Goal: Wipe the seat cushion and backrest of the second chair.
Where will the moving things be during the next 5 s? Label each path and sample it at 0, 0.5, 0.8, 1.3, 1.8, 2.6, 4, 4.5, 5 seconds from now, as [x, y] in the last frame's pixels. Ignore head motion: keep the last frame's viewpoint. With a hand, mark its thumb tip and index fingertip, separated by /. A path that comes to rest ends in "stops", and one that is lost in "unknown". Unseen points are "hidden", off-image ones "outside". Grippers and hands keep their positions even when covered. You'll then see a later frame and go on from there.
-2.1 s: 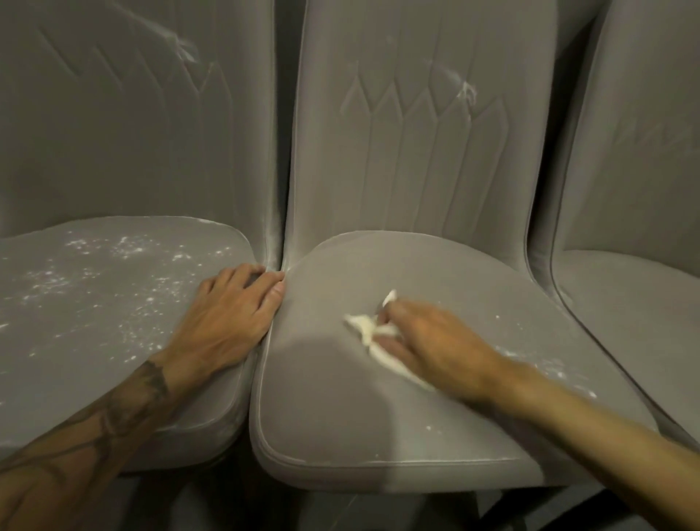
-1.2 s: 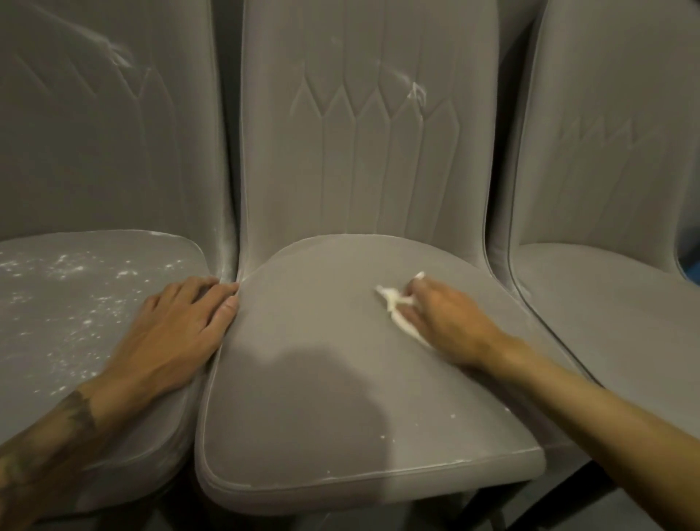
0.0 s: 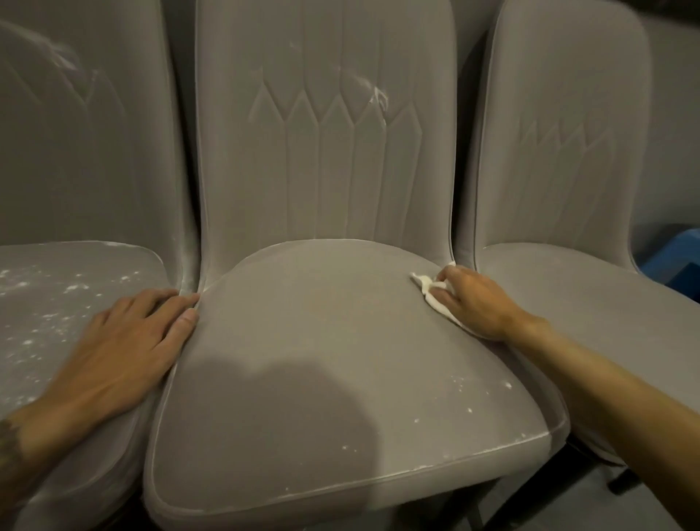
white cleaning cloth: [436, 294] [450, 291] [463, 367] [456, 361] [446, 374] [394, 384] [176, 475] [151, 462] [178, 336]
left hand: [190, 311]/[194, 301] [190, 310]/[194, 302] [185, 309]/[202, 299] [187, 311]/[204, 304] [192, 311]/[194, 300] [192, 312]/[197, 300] [190, 309]/[198, 297] [161, 289]/[180, 291] [132, 283]/[155, 299]
right hand: [431, 290]/[438, 286] [444, 286]/[453, 285] [456, 370]/[460, 360] [447, 351]/[454, 342] [439, 367]/[446, 361] [390, 379]/[400, 368] [176, 467]/[201, 437] [136, 469]/[178, 442] [172, 330]/[192, 330]

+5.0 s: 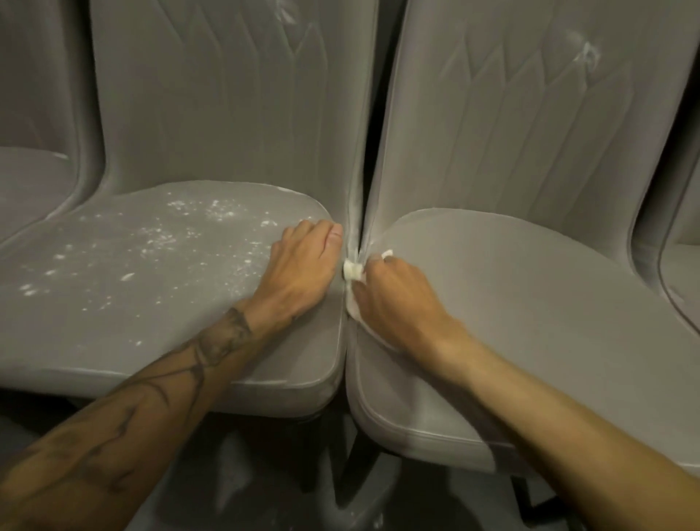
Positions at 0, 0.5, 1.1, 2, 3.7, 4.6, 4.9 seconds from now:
white cleaning cloth: [360, 279] [357, 326] [352, 383] [480, 419] [661, 315] [581, 251] [541, 235]
left hand: [329, 226]/[336, 243] [333, 219]/[340, 238] [364, 238]/[360, 243] [375, 261]/[358, 253] [354, 260]/[339, 263] [371, 264]/[356, 262] [371, 237]/[363, 229]
right hand: [358, 273]/[369, 277] [355, 322]/[365, 328] [339, 389]/[357, 376] [474, 417]/[474, 405] [665, 298]/[676, 314] [584, 237]/[593, 248] [554, 230]/[563, 231]

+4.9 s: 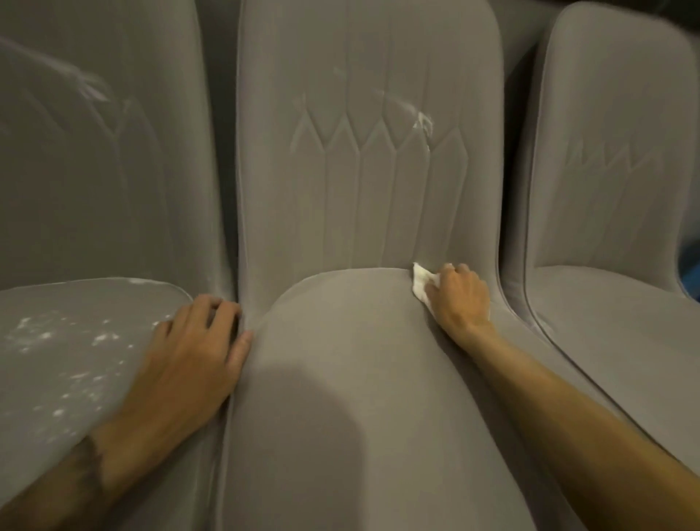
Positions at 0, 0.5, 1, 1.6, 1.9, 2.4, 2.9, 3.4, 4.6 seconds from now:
white cleaning cloth: [427, 285] [332, 279] [299, 293] [281, 303] [291, 310] [411, 67] [436, 20] [461, 5] [397, 172]
left hand: [241, 334]/[232, 324] [248, 309]/[244, 308] [247, 304]/[248, 306] [248, 298]/[243, 306] [253, 239]/[243, 228] [277, 111]/[251, 56] [276, 109]/[250, 55] [276, 109]/[250, 57] [272, 113]/[248, 56]
right hand: [436, 280]/[444, 278] [331, 284]/[337, 276] [295, 299]/[300, 299] [284, 301]/[282, 293] [295, 311]/[290, 299] [425, 72]/[427, 47] [441, 19]/[456, 6] [465, 5]/outside [399, 166]/[405, 158]

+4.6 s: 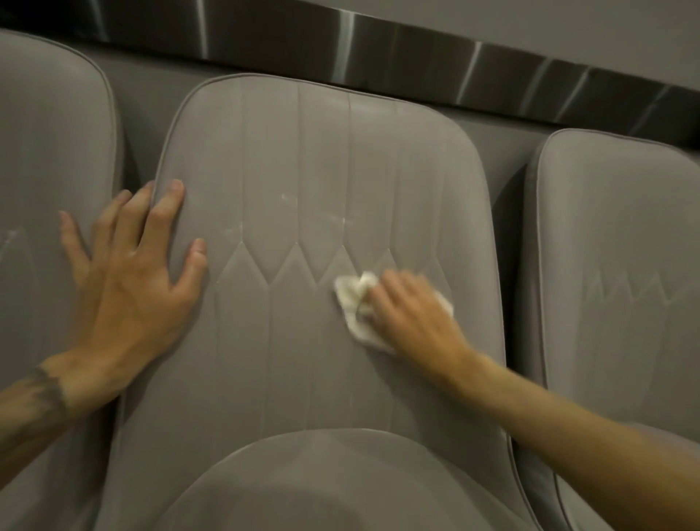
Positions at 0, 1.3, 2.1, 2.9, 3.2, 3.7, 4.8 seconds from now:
white cleaning cloth: [364, 308] [369, 180] [324, 205] [306, 361] [314, 320] [302, 139] [254, 245]
right hand: [366, 301]/[375, 290] [370, 180]/[389, 174] [324, 209]/[340, 199] [313, 356]/[316, 343] [318, 312]/[330, 308] [302, 139]/[319, 128] [258, 247]/[273, 227]

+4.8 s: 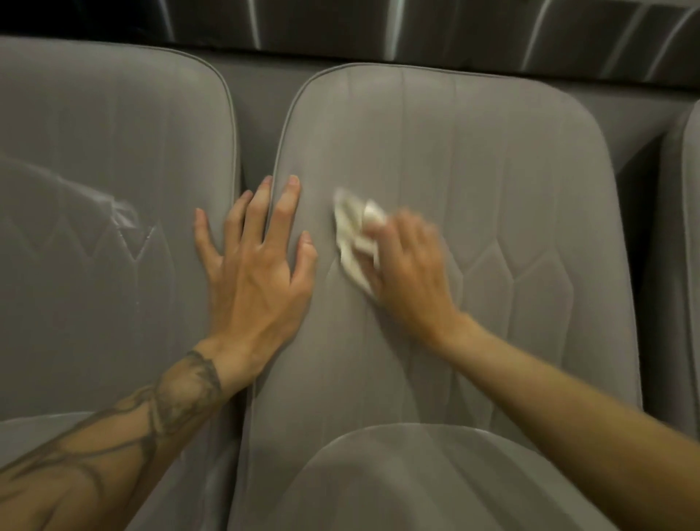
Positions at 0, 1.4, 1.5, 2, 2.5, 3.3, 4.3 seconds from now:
white cleaning cloth: [358, 238] [288, 101] [256, 190] [242, 321] [449, 503] [471, 445] outside
left hand: [302, 236]/[287, 178] [233, 265]/[218, 213] [227, 281]/[214, 225] [192, 408]/[196, 334] [210, 520]/[226, 432] outside/[236, 445] outside/[234, 443]
right hand: [363, 240]/[376, 219] [281, 91]/[300, 74] [259, 191]/[276, 176] [243, 327]/[259, 315] [453, 500]/[463, 477] [501, 441]/[489, 432] outside/[297, 524]

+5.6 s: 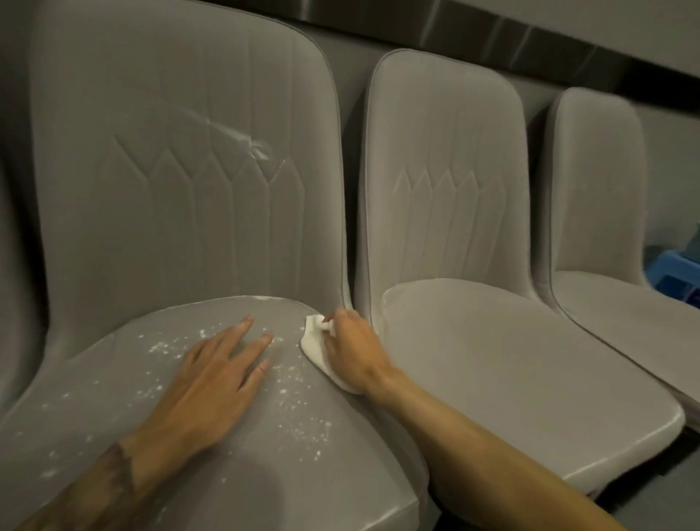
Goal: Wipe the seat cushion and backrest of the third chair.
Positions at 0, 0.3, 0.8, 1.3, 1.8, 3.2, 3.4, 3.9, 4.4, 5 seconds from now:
white cleaning cloth: [318, 343] [382, 293] [386, 332] [365, 349] [310, 323] [231, 317] [272, 301] [266, 305] [278, 300] [167, 315]
left hand: [261, 356]/[270, 322] [223, 364]/[231, 332] [238, 347]/[239, 327] [217, 333]/[222, 310] [143, 338]/[161, 313] [80, 368]/[87, 353] [72, 365]/[92, 350] [68, 370]/[88, 352] [71, 367]/[93, 346] [70, 366]/[96, 341]
right hand: [331, 329]/[333, 324] [393, 288]/[393, 280] [388, 323]/[390, 327] [370, 329]/[378, 341] [307, 329]/[324, 320] [235, 317]/[248, 313] [276, 302]/[284, 299] [271, 305]/[282, 304] [280, 301]/[292, 299] [169, 320]/[176, 322]

